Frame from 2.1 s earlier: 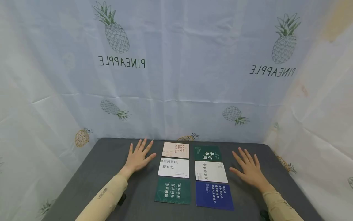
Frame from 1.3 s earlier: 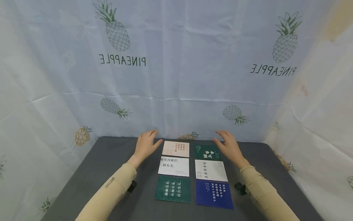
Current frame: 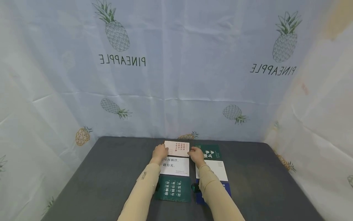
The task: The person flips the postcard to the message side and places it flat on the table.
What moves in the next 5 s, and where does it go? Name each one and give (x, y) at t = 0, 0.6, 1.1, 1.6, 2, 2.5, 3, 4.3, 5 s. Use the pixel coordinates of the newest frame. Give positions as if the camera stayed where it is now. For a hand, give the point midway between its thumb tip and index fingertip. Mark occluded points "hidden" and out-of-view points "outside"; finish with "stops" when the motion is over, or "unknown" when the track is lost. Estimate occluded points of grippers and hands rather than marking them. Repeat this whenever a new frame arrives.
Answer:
pink postcard with red writing: (177, 149) (177, 148) (177, 145) (177, 140) (178, 140) (177, 143) (177, 147) (176, 150) (176, 150)
left hand: (165, 148) (164, 145) (163, 141) (163, 136) (163, 138) (164, 145) (164, 149) (164, 154) (162, 151)
right hand: (190, 151) (191, 151) (191, 150) (191, 145) (192, 141) (190, 146) (187, 149) (188, 154) (191, 148)

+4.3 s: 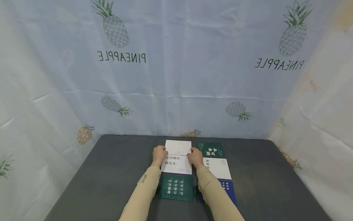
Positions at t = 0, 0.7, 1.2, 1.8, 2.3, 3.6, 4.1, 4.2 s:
green postcard with large calligraphy: (211, 150) (211, 150) (211, 150) (211, 150) (210, 149) (209, 141) (207, 145) (208, 147)
left hand: (166, 153) (164, 149) (184, 140) (197, 145) (198, 147) (197, 142) (197, 148) (197, 150)
right hand: (190, 153) (194, 146) (215, 141) (224, 151) (226, 151) (225, 143) (222, 148) (222, 149)

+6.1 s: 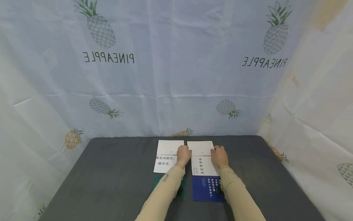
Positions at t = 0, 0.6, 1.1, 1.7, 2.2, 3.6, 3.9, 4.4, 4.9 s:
white postcard with two text lines: (169, 164) (169, 164) (169, 164) (170, 165) (170, 164) (170, 152) (169, 154) (169, 158) (169, 164)
left hand: (189, 152) (181, 143) (171, 150) (160, 163) (159, 167) (154, 151) (153, 154) (155, 162) (156, 167)
right hand: (214, 150) (202, 142) (187, 148) (182, 164) (183, 168) (182, 152) (183, 151) (182, 160) (182, 170)

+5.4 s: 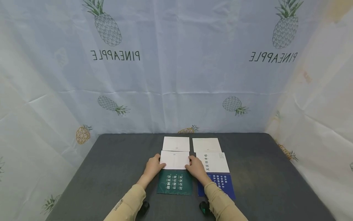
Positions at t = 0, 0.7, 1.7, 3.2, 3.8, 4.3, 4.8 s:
cream postcard with black calligraphy: (212, 162) (212, 162) (212, 162) (212, 163) (211, 154) (213, 153) (209, 155)
left hand: (163, 163) (163, 162) (184, 150) (201, 164) (198, 154) (198, 150) (197, 158)
right hand: (188, 164) (188, 163) (200, 150) (228, 164) (229, 155) (230, 154) (226, 160)

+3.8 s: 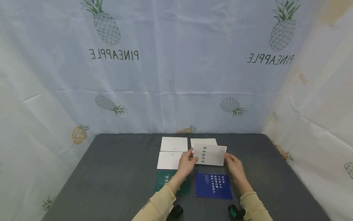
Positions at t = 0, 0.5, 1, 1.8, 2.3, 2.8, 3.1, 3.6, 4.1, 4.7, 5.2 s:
cream postcard with black calligraphy: (210, 155) (211, 153) (208, 156) (209, 162) stops
left hand: (196, 155) (196, 150) (195, 158) (199, 171) (198, 170) (198, 172) (198, 171) (199, 167) (196, 167) (178, 175) (165, 183)
right hand: (227, 156) (228, 154) (224, 160) (224, 166) (223, 167) (223, 167) (223, 167) (223, 165) (215, 166) (191, 176) (186, 184)

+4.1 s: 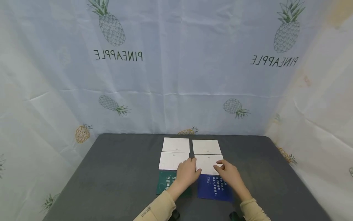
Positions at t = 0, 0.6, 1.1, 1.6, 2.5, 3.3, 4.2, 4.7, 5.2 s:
green postcard with three text lines: (170, 182) (170, 182) (175, 185) (175, 184) (173, 179) (174, 169) (174, 181) stops
left hand: (198, 168) (180, 176) (167, 183) (161, 185) (156, 179) (153, 167) (160, 185) stops
right hand: (217, 167) (193, 177) (188, 185) (190, 184) (190, 179) (193, 169) (187, 187) stops

